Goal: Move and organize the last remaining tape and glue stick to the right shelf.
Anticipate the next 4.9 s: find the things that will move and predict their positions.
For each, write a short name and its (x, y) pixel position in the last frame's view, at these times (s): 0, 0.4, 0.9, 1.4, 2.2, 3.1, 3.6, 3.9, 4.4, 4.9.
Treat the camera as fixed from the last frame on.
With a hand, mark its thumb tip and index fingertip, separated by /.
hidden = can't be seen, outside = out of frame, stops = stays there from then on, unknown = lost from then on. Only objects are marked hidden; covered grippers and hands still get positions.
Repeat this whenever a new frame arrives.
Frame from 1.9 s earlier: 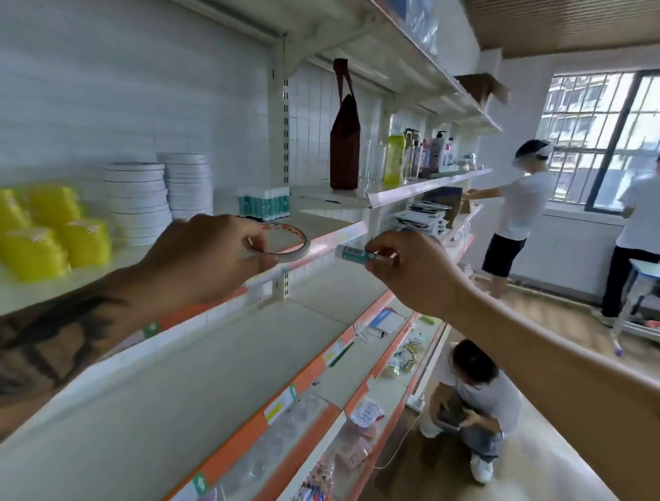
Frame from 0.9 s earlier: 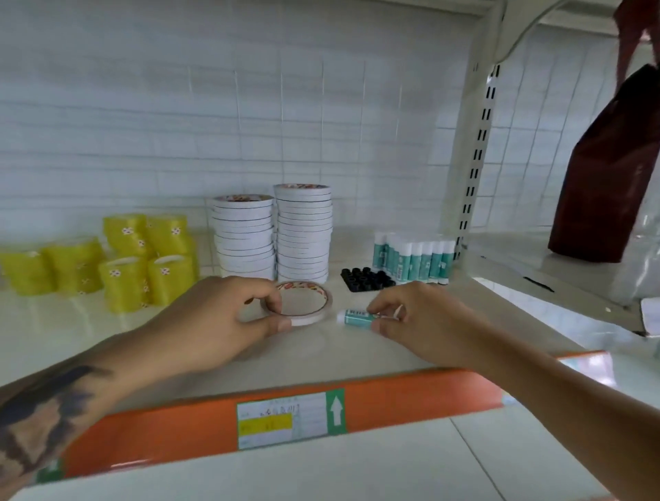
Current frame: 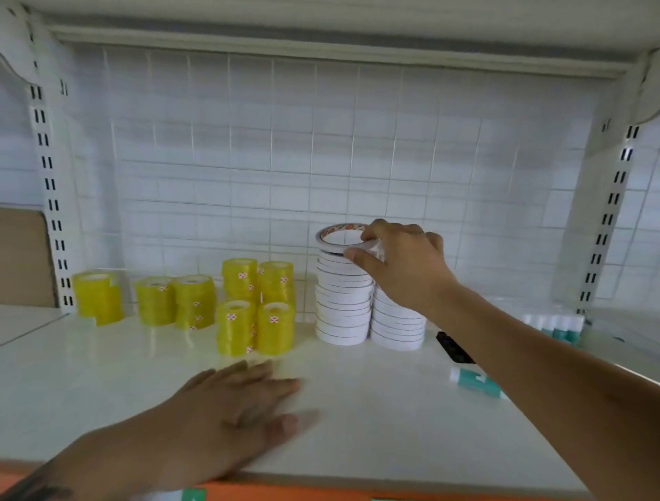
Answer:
white tape roll: (345, 237) (344, 246) (348, 250) stops
green and white glue stick: (478, 382) (478, 382) (478, 382) (483, 366) (504, 318) (494, 324) hidden hidden hidden hidden
left hand: (298, 428)/(313, 378) (299, 430)/(315, 377) (298, 431)/(312, 376) (449, 414)/(438, 362) (497, 407)/(475, 354) (491, 407)/(478, 357) (118, 425)/(155, 357) outside unknown
right hand: (348, 248)/(365, 242) (345, 248)/(365, 247) (398, 282)/(400, 287) (491, 374)/(487, 363) (492, 294)/(505, 288) (482, 303)/(487, 293) (233, 404)/(238, 364) outside outside outside

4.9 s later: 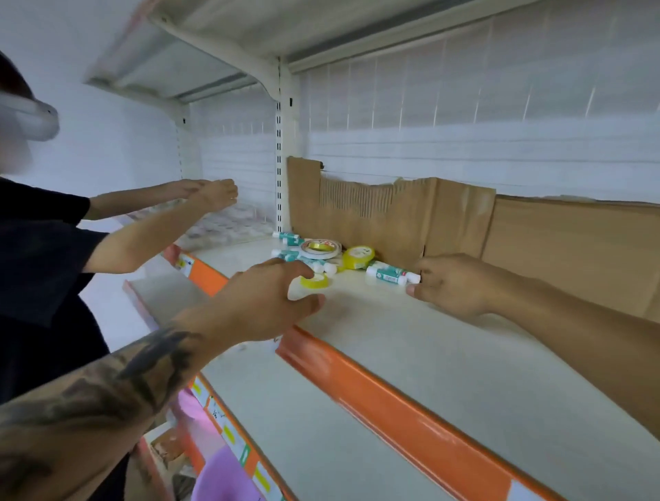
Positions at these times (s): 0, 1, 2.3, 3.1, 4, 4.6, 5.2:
yellow tape roll: (315, 281) (333, 293) hidden hidden hidden hidden hidden
green and white glue stick: (388, 276) (393, 291) hidden hidden hidden hidden hidden
left hand: (325, 296)/(315, 277) (332, 294)/(326, 289) unknown
right hand: (407, 287)/(431, 292) (393, 293)/(389, 287) unknown

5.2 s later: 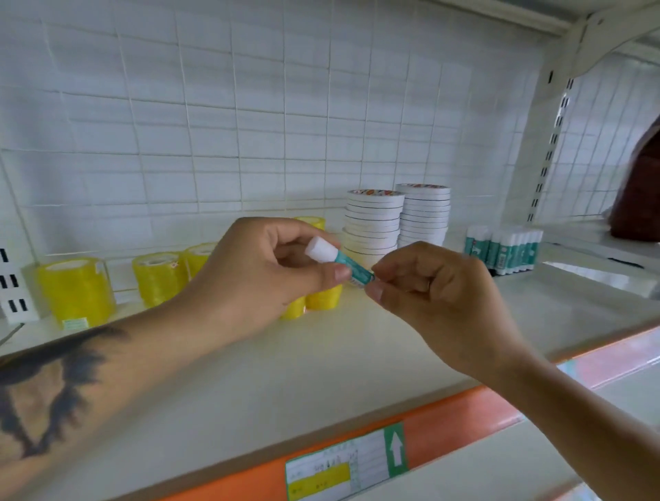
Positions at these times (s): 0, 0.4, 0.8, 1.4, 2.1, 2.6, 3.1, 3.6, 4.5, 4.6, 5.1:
green and white glue stick: (343, 263) (490, 251) (555, 257) (500, 251) (501, 251) hidden hidden hidden hidden hidden hidden
left hand: (355, 276)/(343, 255) (503, 251)/(508, 241) (566, 247)/(557, 235) (558, 307)/(514, 279) (552, 311)/(503, 288) (222, 419)/(209, 370) unknown
right hand: (368, 289)/(376, 279) (512, 266)/(515, 274) (554, 223)/(565, 226) (498, 229)/(496, 227) (493, 243)/(487, 227) (380, 337)/(342, 292) outside unknown

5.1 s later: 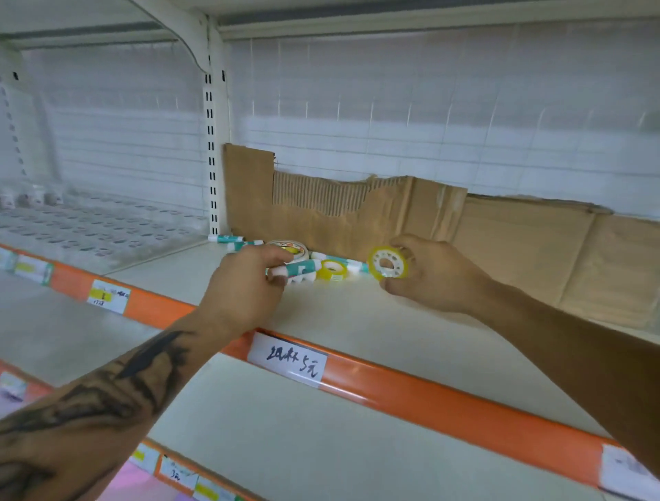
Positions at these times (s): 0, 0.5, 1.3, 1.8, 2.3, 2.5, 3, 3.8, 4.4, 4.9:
yellow tape roll: (388, 264) outside outside outside outside outside outside outside outside outside
green and white glue stick: (294, 270) (622, 344) outside outside outside outside outside outside outside hidden
left hand: (280, 274)/(291, 258) (565, 338)/(587, 325) outside outside outside outside outside outside outside outside
right hand: (381, 286)/(388, 256) outside outside outside outside outside outside outside outside outside

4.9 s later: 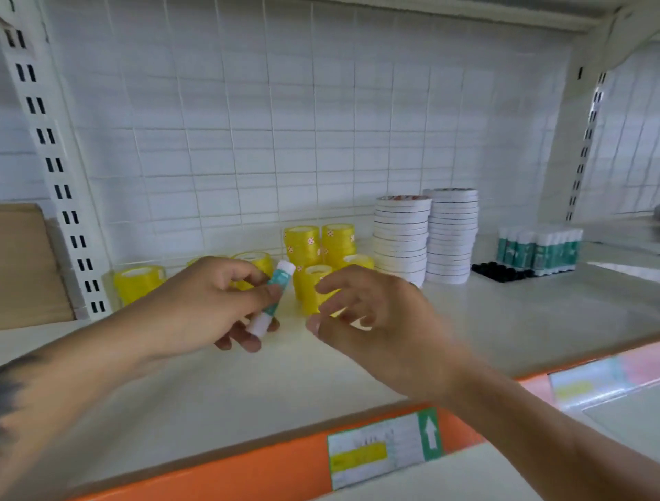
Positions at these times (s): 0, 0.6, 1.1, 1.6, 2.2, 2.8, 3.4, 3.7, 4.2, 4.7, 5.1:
green and white glue stick: (270, 299) outside (653, 222) (607, 248) (631, 251) hidden hidden hidden hidden hidden hidden
left hand: (283, 285)/(279, 301) (558, 215)/(558, 233) (588, 293)/(539, 266) (584, 298)/(530, 268) (579, 288)/(519, 262) (473, 318)/(396, 274) outside unknown
right hand: (305, 321)/(314, 291) (587, 226)/(596, 213) (545, 220)/(545, 216) (537, 234)/(532, 230) (541, 238)/(532, 229) (501, 269)/(477, 252) outside outside outside outside outside

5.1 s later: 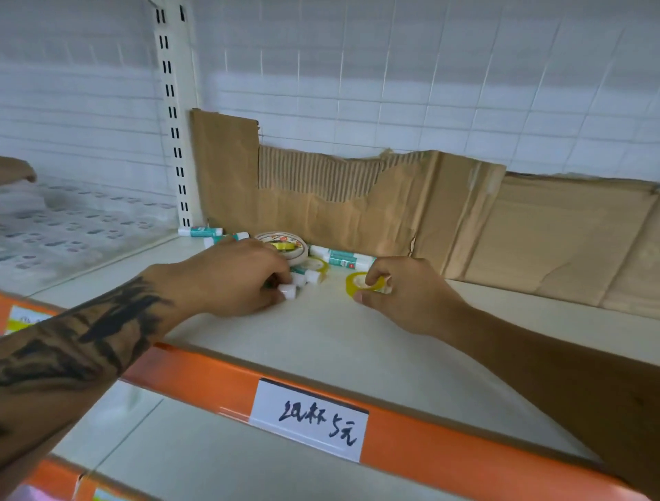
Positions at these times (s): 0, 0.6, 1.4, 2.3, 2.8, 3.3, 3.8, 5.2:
yellow tape roll: (366, 285) outside outside outside outside outside outside hidden
green and white glue stick: (283, 289) outside outside hidden hidden hidden hidden hidden
left hand: (290, 291)/(285, 290) (655, 384)/(633, 377) outside outside outside outside outside unknown
right hand: (354, 295)/(370, 286) outside outside outside outside outside outside unknown

